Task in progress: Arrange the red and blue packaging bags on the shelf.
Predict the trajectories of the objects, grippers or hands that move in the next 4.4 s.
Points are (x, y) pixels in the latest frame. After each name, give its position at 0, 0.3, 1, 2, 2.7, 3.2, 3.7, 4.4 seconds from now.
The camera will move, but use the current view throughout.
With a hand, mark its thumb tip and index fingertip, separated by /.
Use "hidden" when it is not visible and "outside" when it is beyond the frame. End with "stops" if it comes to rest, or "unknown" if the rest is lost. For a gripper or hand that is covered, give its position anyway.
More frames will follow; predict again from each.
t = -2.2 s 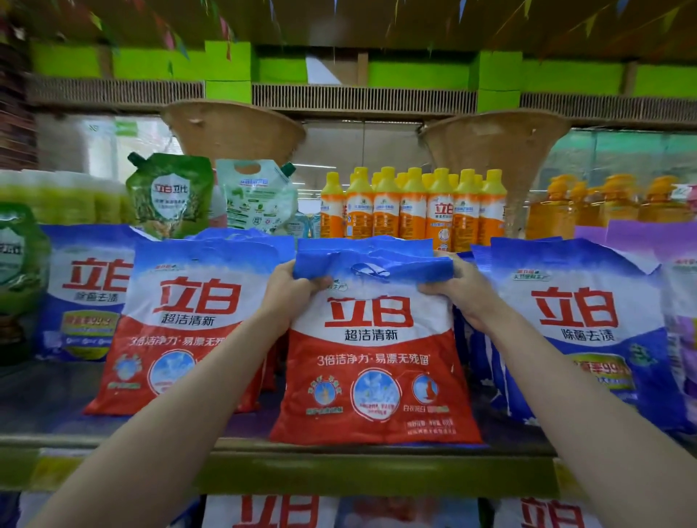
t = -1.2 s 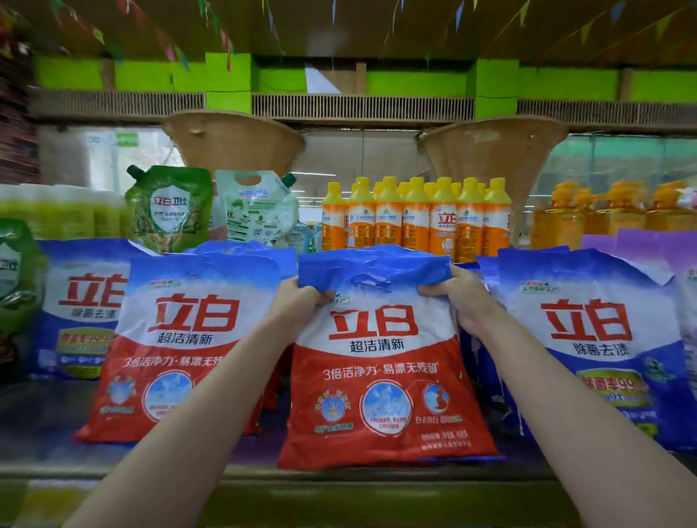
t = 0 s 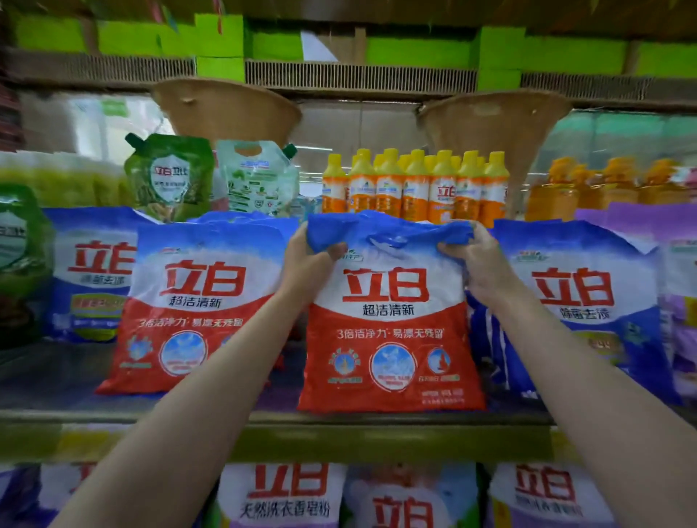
red and white detergent bag: (390, 316) (389, 319) (386, 323) (378, 327) (376, 325) (374, 310) (380, 324) (392, 326)
left hand: (345, 245)/(336, 229) (340, 245)/(328, 250) (342, 257)/(348, 257) (363, 417)/(304, 308) (349, 397)/(299, 311) (351, 375)/(297, 298) (381, 377)/(378, 322) (556, 339)/(510, 333)
right hand: (433, 248)/(443, 228) (427, 249)/(419, 245) (419, 255)/(409, 260) (387, 379)/(438, 295) (398, 403)/(421, 309) (389, 381)/(423, 295) (437, 370)/(449, 336) (616, 334)/(628, 313)

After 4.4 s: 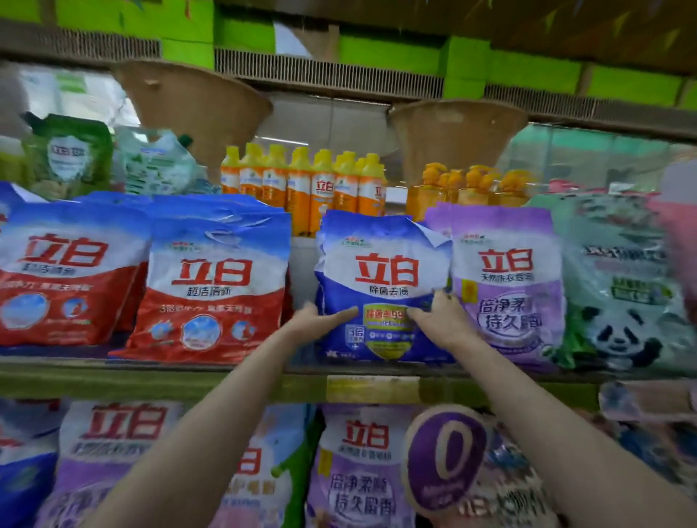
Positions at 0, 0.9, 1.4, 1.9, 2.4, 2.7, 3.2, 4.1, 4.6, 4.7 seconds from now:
blue and white detergent bag: (387, 290) (380, 291) (369, 293) (360, 294) (363, 294) stops
left hand: (357, 309)/(335, 306) (360, 292)/(355, 291) (348, 291)/(348, 289) (334, 280)/(340, 276) (321, 240)/(317, 256) (259, 218)/(270, 223) (320, 228)/(315, 230) (328, 229)/(308, 232) (331, 231)/(335, 235) (331, 230)/(336, 235)
right hand: (406, 307)/(429, 292) (406, 298)/(412, 288) (380, 281)/(388, 276) (375, 273)/(376, 275) (398, 243)/(415, 244) (424, 227)/(416, 242) (404, 231)/(401, 225) (396, 239)/(397, 238) (391, 237)/(384, 239) (392, 235)/(386, 238)

